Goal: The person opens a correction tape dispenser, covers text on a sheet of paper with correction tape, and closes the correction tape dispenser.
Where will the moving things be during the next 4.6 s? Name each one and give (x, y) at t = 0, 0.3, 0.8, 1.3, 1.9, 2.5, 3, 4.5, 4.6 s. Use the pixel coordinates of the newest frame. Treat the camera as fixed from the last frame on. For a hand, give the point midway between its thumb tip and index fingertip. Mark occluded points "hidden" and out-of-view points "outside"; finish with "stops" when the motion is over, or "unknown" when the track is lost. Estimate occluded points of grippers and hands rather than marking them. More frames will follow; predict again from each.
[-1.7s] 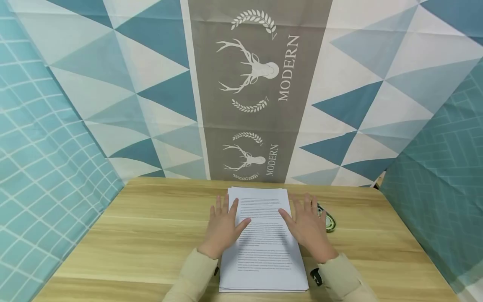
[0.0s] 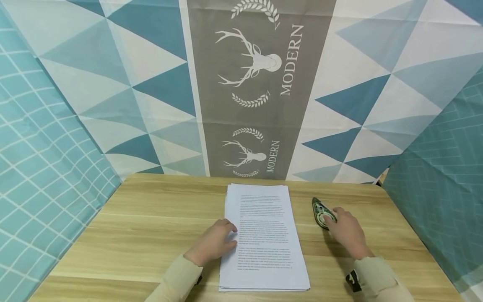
green and black correction tape dispenser: (322, 214) (322, 214) (321, 213) (320, 212) (321, 211) (311, 214) (298, 219) (267, 231) (267, 231)
small dark translucent cap: (315, 200) (315, 201) (315, 200) (313, 199) (308, 198) (294, 204) (279, 213) (248, 230) (247, 230)
left hand: (231, 239) (232, 242) (231, 243) (231, 243) (231, 244) (230, 243) (232, 237) (250, 234) (250, 234)
right hand: (328, 216) (330, 217) (327, 220) (325, 222) (327, 213) (314, 216) (299, 219) (269, 233) (268, 233)

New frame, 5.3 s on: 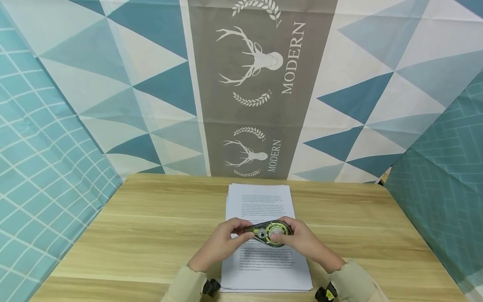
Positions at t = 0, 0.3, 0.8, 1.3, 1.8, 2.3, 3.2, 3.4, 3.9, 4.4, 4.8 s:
green and black correction tape dispenser: (269, 232) (269, 234) (271, 233) (272, 233) (271, 232) (274, 232) (279, 232) (279, 232) (281, 232) stops
small dark translucent cap: (248, 230) (246, 231) (248, 231) (248, 229) (247, 229) (236, 225) (188, 228) (180, 230) (171, 231) stops
left hand: (249, 233) (250, 235) (251, 235) (250, 235) (247, 233) (236, 229) (187, 230) (178, 231) (168, 233) (165, 235) (164, 235)
right hand: (267, 235) (267, 236) (268, 234) (268, 234) (266, 234) (272, 233) (276, 233) (277, 232) (280, 233) stops

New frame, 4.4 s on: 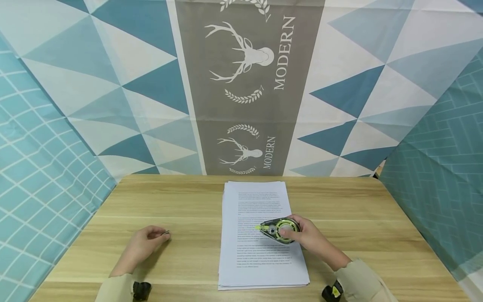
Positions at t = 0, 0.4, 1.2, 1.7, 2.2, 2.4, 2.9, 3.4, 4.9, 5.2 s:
green and black correction tape dispenser: (278, 230) (279, 230) (280, 229) (281, 229) (277, 229) (276, 230) (276, 231) (273, 232) (265, 234) (265, 234)
left hand: (161, 236) (160, 236) (175, 226) (205, 233) (224, 242) (227, 245) (231, 250) stops
right hand: (276, 229) (278, 229) (278, 229) (278, 229) (275, 230) (273, 231) (272, 231) (269, 234) (259, 235) (259, 237)

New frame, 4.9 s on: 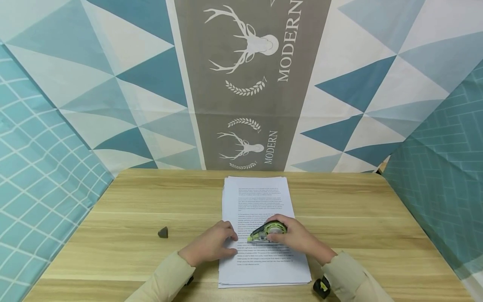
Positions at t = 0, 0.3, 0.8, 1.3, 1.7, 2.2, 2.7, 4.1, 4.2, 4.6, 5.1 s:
green and black correction tape dispenser: (267, 232) (266, 232) (267, 233) (267, 235) (268, 237) (268, 240) (266, 240) (261, 243) stops
right hand: (261, 233) (260, 235) (261, 236) (261, 238) (262, 240) (262, 243) (259, 244) stops

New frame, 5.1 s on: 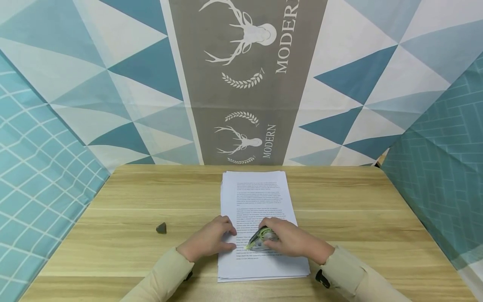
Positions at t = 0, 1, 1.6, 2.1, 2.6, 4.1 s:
green and black correction tape dispenser: (261, 237) (269, 237) (271, 237) (272, 237) (273, 237) (281, 230)
right hand: (256, 240) (265, 240) (267, 240) (268, 240) (269, 240) (276, 233)

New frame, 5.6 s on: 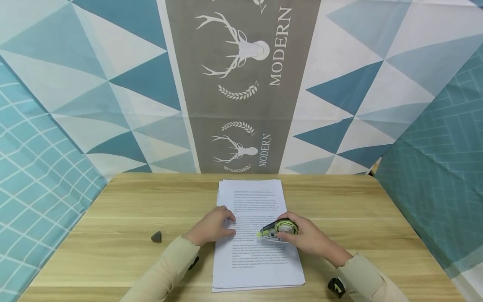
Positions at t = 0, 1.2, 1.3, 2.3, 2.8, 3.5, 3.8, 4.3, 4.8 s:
green and black correction tape dispenser: (278, 228) (276, 226) (275, 226) (271, 217) (268, 218) (272, 217) (270, 218) (269, 218) (265, 219)
right hand: (272, 231) (271, 228) (271, 228) (265, 221) (261, 222) (266, 221) (264, 221) (262, 222) (258, 223)

